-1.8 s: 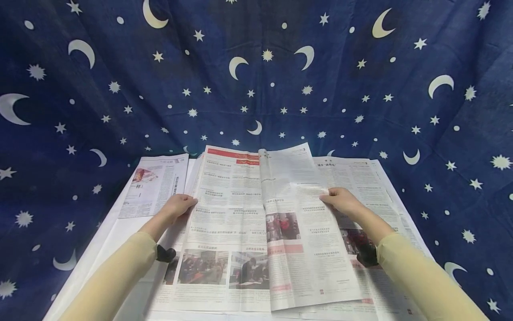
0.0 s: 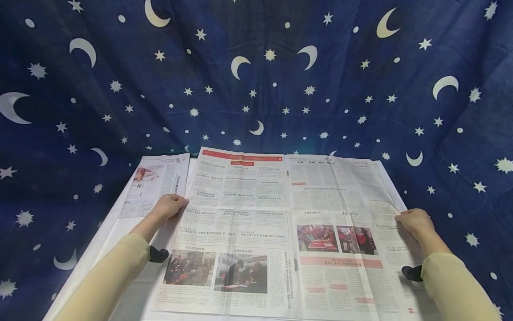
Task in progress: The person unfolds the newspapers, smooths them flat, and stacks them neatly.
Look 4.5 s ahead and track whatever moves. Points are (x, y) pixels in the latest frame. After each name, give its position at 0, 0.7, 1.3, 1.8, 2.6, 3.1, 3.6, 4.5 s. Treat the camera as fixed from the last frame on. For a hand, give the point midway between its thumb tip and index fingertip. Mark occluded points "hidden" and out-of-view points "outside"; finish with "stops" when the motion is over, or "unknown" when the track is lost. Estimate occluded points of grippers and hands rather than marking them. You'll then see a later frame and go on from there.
left hand: (188, 205) (185, 206) (185, 205) (186, 206) (196, 206) (196, 207) (192, 197) (156, 196)
right hand: (406, 220) (406, 220) (405, 221) (403, 221) (399, 218) (387, 215) (356, 201) (266, 197)

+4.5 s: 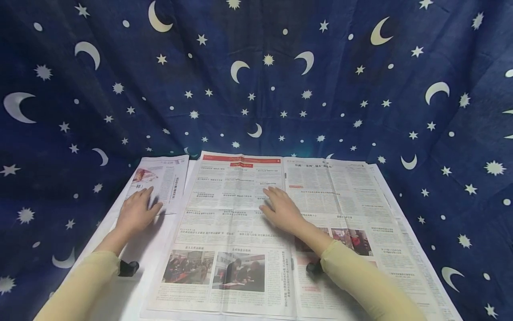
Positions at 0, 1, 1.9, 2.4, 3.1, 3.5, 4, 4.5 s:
smaller white newspaper with illustrations: (159, 183) (159, 183) (158, 184) (152, 180) (186, 170) (202, 172) (238, 175) (273, 185)
left hand: (155, 196) (127, 209) (124, 205) (118, 199) (156, 190) (172, 193) (213, 202) (247, 215)
right hand: (263, 198) (181, 214) (180, 217) (181, 213) (193, 194) (220, 190) (260, 191) (295, 202)

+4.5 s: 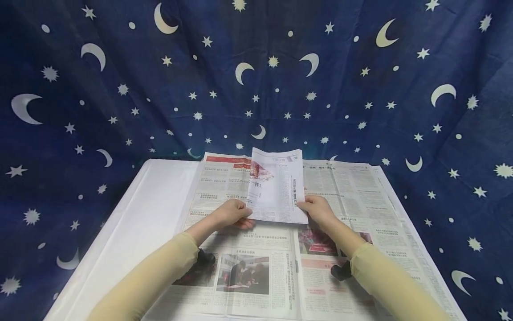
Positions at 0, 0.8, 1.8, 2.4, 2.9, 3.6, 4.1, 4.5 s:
smaller white newspaper with illustrations: (277, 186) (284, 196) (285, 198) (285, 199) (286, 198) (285, 187) (273, 190) (269, 194)
left hand: (251, 216) (259, 224) (261, 222) (268, 221) (271, 223) (278, 200) (261, 198) (237, 195)
right hand: (299, 204) (309, 212) (313, 212) (313, 209) (309, 204) (299, 188) (284, 192) (318, 190)

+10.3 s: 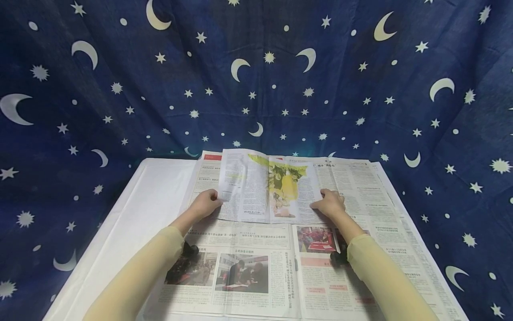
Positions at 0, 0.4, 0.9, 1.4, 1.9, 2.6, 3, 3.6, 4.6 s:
smaller white newspaper with illustrations: (269, 188) (268, 187) (269, 186) (270, 186) (270, 180) (273, 175) (275, 177) (276, 177) (277, 190)
left hand: (221, 202) (222, 200) (222, 199) (224, 198) (222, 196) (221, 193) (222, 192) (225, 200) (227, 210)
right hand: (319, 199) (320, 199) (319, 200) (318, 201) (320, 198) (324, 194) (324, 196) (326, 208) (325, 206)

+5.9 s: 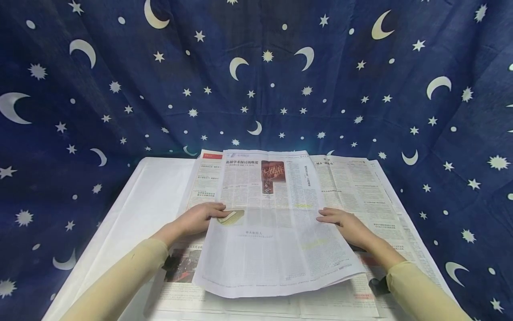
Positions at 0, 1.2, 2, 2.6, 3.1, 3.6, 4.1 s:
left hand: (227, 220) (218, 208) (224, 209) (225, 209) (213, 200) (218, 205) (217, 206)
right hand: (322, 224) (323, 221) (234, 203) (227, 209) (228, 209) (231, 206) (242, 194)

